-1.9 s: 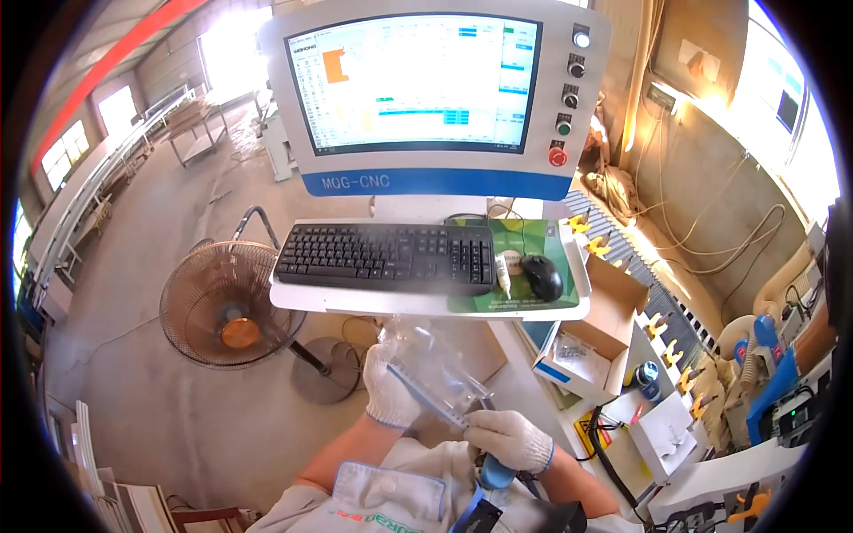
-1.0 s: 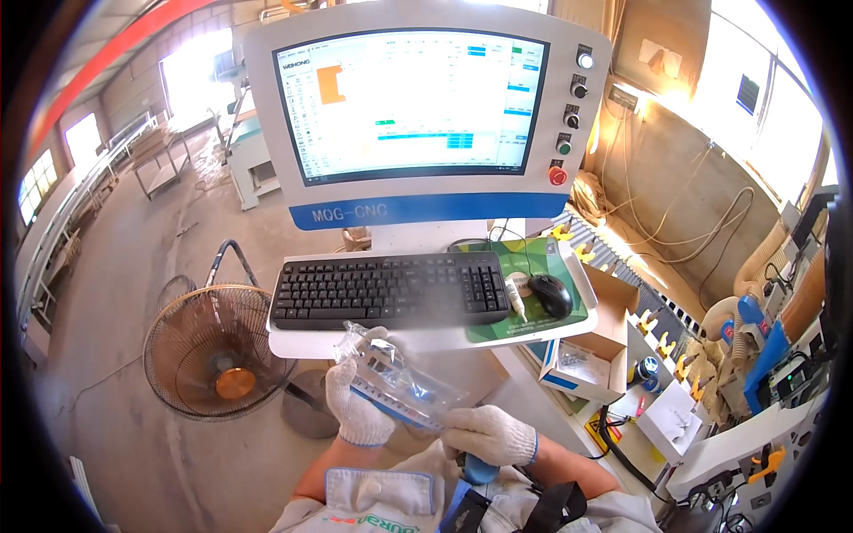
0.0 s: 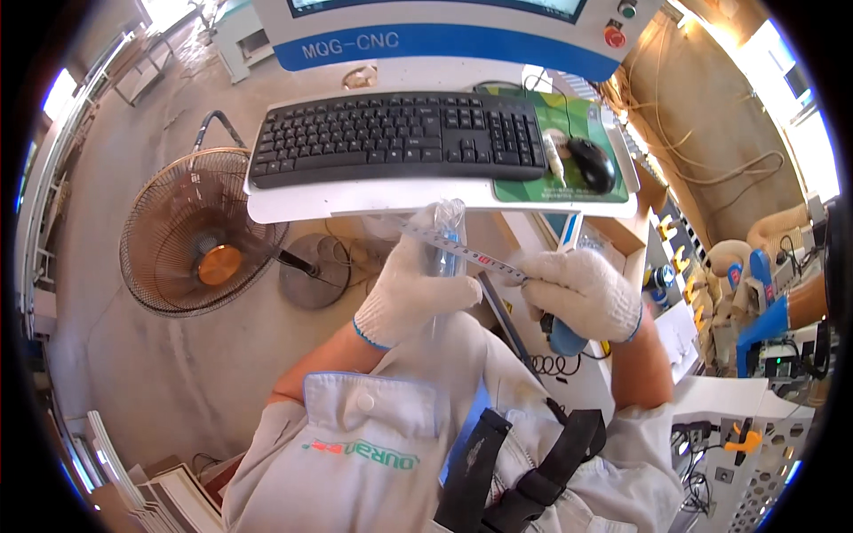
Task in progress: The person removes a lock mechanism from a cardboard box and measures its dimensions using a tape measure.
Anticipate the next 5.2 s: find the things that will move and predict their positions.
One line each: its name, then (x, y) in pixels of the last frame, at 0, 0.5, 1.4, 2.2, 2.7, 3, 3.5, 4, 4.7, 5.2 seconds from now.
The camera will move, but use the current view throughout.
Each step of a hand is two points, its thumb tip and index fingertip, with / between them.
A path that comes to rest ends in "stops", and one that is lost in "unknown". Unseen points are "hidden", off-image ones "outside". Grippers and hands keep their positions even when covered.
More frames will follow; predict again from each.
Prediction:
blue mortise lock in clear plastic bag: (449, 256) (443, 276) (447, 277) (454, 277) (441, 284) (439, 289) (433, 302) (429, 309) stops
blue tape measure: (566, 333) (553, 320) (550, 320) (548, 320) (541, 319) (539, 319) (533, 325) (527, 331) stops
left hand: (479, 285)/(458, 205) (413, 232)/(457, 221) (423, 232)/(469, 220) (449, 241)/(467, 220) (424, 238)/(461, 235) (418, 241)/(461, 236) (407, 257)/(446, 259) (432, 281)/(446, 279) stops
right hand: (536, 287)/(519, 283) (510, 271)/(488, 260) (509, 271)/(472, 245) (502, 277)/(476, 253) (504, 281)/(477, 256) (498, 274)/(466, 250) (486, 278)/(456, 265) (478, 290)/(445, 271) stops

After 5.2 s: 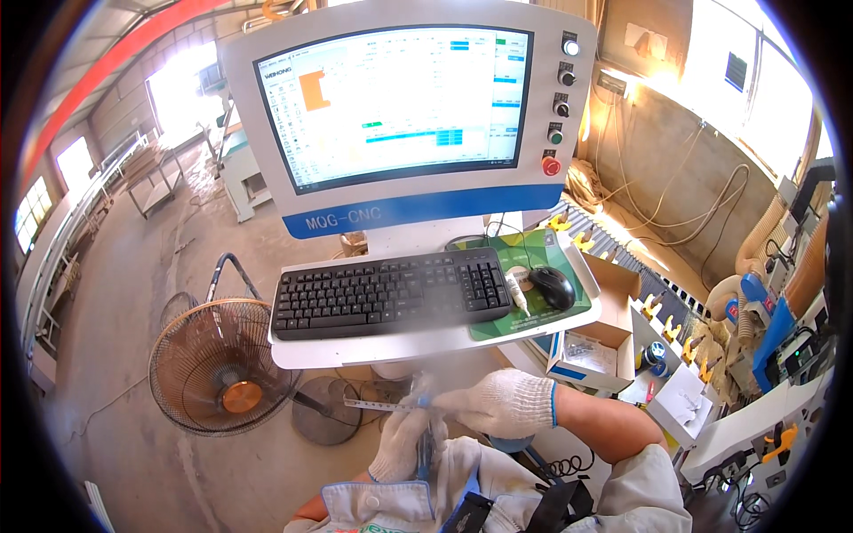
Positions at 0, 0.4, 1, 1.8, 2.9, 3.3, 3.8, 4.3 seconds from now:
blue tape measure: (510, 442) (510, 442) (510, 444) (533, 428) (552, 418) (552, 421) stops
left hand: (425, 412)/(436, 407) (425, 411)/(435, 405) (424, 415)/(435, 407) (430, 446)/(425, 417) (420, 437)/(416, 401) (420, 418)/(421, 384) (407, 391)/(429, 391) (405, 394)/(427, 394)
right hand: (463, 417)/(438, 404) (462, 414)/(434, 403) (461, 417)/(433, 407) (493, 406)/(474, 396) (525, 388)/(514, 384) (524, 391)/(515, 388) (515, 400)/(508, 394) (510, 404)/(505, 398)

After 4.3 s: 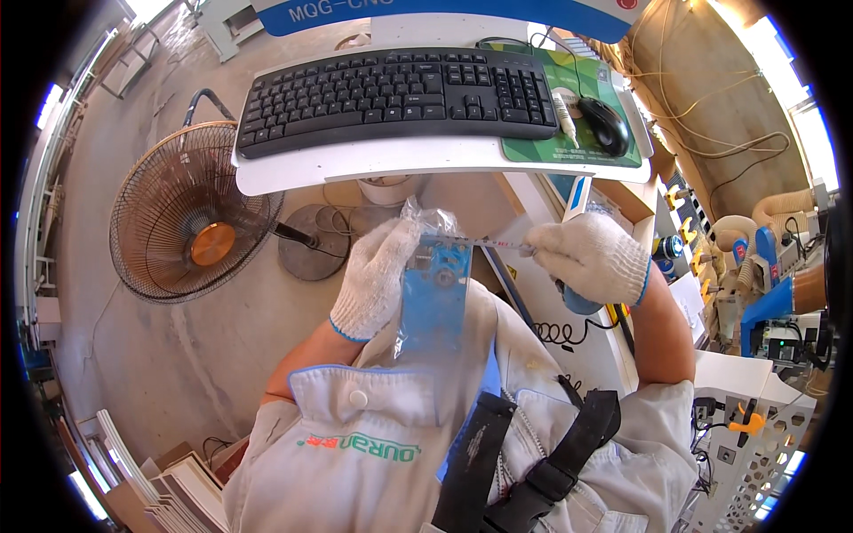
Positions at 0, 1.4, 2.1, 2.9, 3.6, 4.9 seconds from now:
blue mortise lock in clear plastic bag: (435, 289) (436, 286) (431, 286) (446, 305) (458, 325) (470, 327)
blue tape measure: (582, 297) (569, 316) (555, 319) (555, 332) (563, 352) (572, 350)
left hand: (408, 223)/(435, 225) (425, 241)/(435, 228) (426, 249)/(438, 231) (440, 270)/(447, 250) (455, 295)/(455, 269) (469, 302)/(466, 266)
right hand: (543, 255)/(534, 246) (528, 279)/(520, 275) (511, 287)/(500, 283) (522, 300)/(507, 293) (538, 328)/(524, 312) (549, 325)/(537, 314)

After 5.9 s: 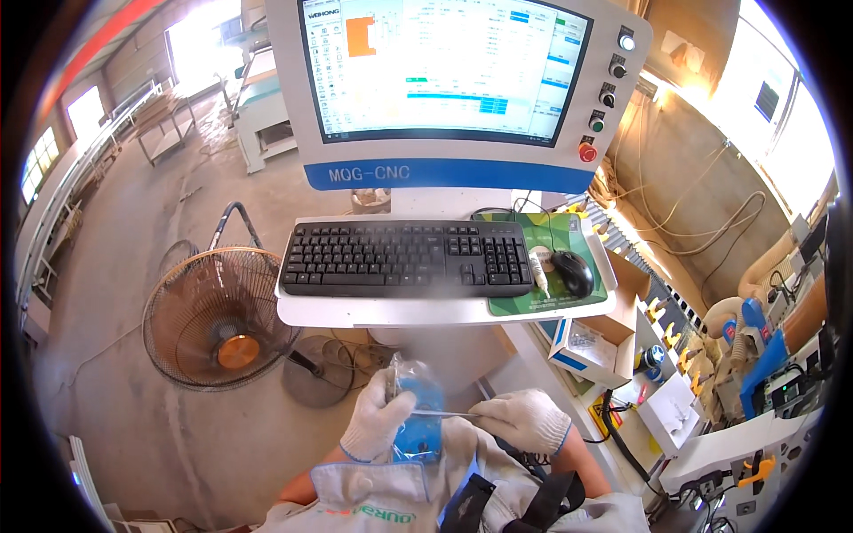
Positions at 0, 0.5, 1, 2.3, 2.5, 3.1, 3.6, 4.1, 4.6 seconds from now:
blue mortise lock in clear plastic bag: (418, 418) (422, 420) (427, 422) (427, 424) (427, 426) (416, 378) (426, 366) (442, 369) (438, 362)
blue tape measure: (510, 444) (509, 436) hidden hidden (588, 401) (509, 437) (493, 449) stops
left hand: (412, 396)/(418, 374) (413, 411)/(426, 382) (421, 425)/(437, 392) (423, 443)/(444, 409) (420, 449)/(443, 414) (404, 394)/(425, 354) (405, 369)/(429, 335) (422, 390)/(455, 353) (404, 373)/(441, 338)
right hand: (485, 420)/(476, 412) (495, 411)/(485, 407) (697, 470)/(675, 482) (689, 451)/(667, 460) (617, 343)/(603, 358) (505, 387)/(489, 392) (482, 403)/(468, 407) (490, 401)/(476, 406) (482, 409)/(464, 413)

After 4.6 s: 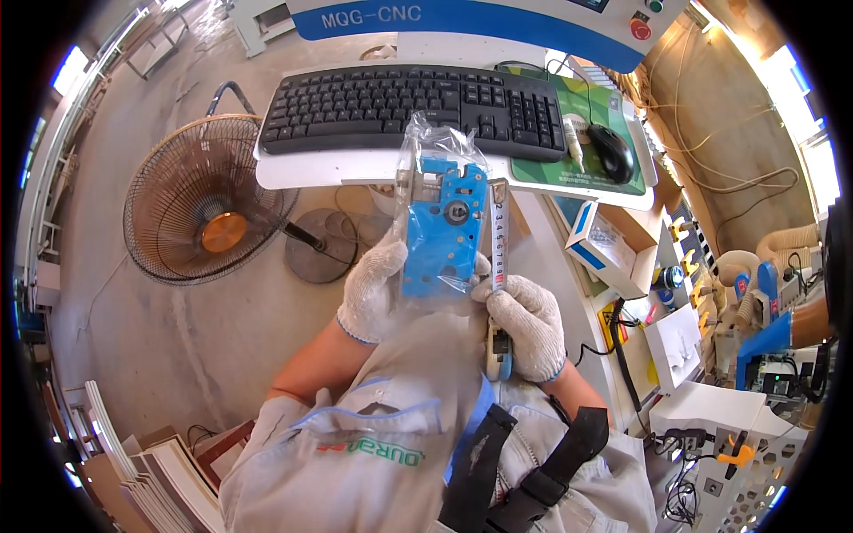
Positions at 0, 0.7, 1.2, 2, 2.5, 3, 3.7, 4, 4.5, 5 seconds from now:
blue mortise lock in clear plastic bag: (444, 228) (445, 224) (440, 225) (446, 228) (458, 249) (483, 273) (502, 295) (498, 296) (491, 293) (486, 286)
blue tape measure: (498, 350) (502, 350) (507, 353) (505, 355) (566, 338) (581, 314) (603, 275) (589, 271) (593, 260) (604, 257)
left hand: (397, 238)/(451, 199) (416, 251)/(447, 188) (395, 243)/(447, 187) (401, 243)/(453, 190) (385, 234)/(465, 203) (447, 318)/(503, 237) (465, 343)/(503, 266) (470, 316)/(505, 261) (458, 296)/(504, 260) (451, 288)/(498, 254)
right hand: (492, 295)/(471, 297) (500, 290)/(481, 293) (507, 295)/(487, 297) (505, 300)/(485, 302) (547, 296)/(536, 288) (536, 309)/(536, 299) (569, 220)/(564, 219) (562, 219)/(555, 212) (559, 218)/(550, 211) (571, 213)/(566, 210)

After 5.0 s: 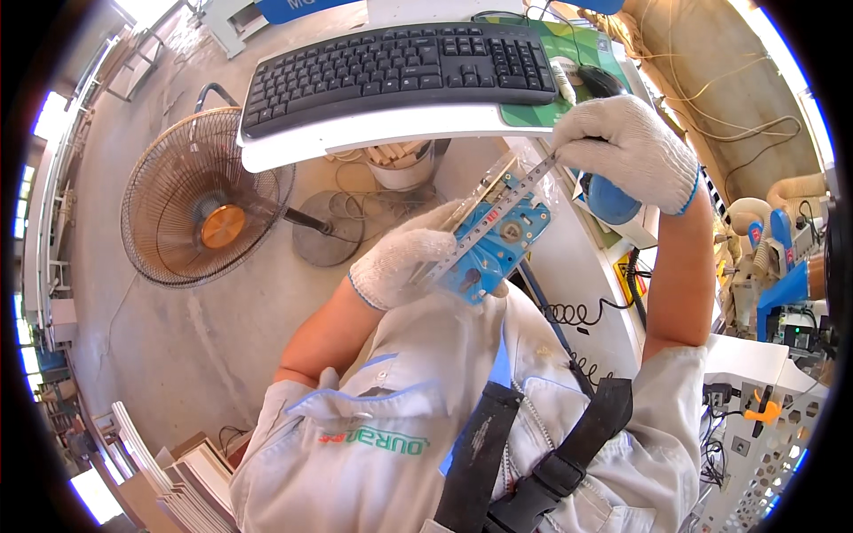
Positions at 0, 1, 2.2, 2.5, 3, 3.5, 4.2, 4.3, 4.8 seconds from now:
blue mortise lock in clear plastic bag: (489, 239) (503, 249) (505, 244) (504, 245) (493, 238) (460, 204) (453, 197) (456, 197) (456, 204)
blue tape measure: (612, 196) (595, 204) (599, 201) (602, 210) (617, 211) (632, 212) (604, 260) (605, 262) (602, 252)
left hand: (450, 242)/(500, 205) (464, 267)/(503, 216) (475, 254)/(507, 210) (474, 254)/(506, 212) (464, 252)/(500, 206) (418, 212)/(469, 174) (427, 196)/(446, 157) (427, 196)/(450, 159) (408, 171)/(449, 167)

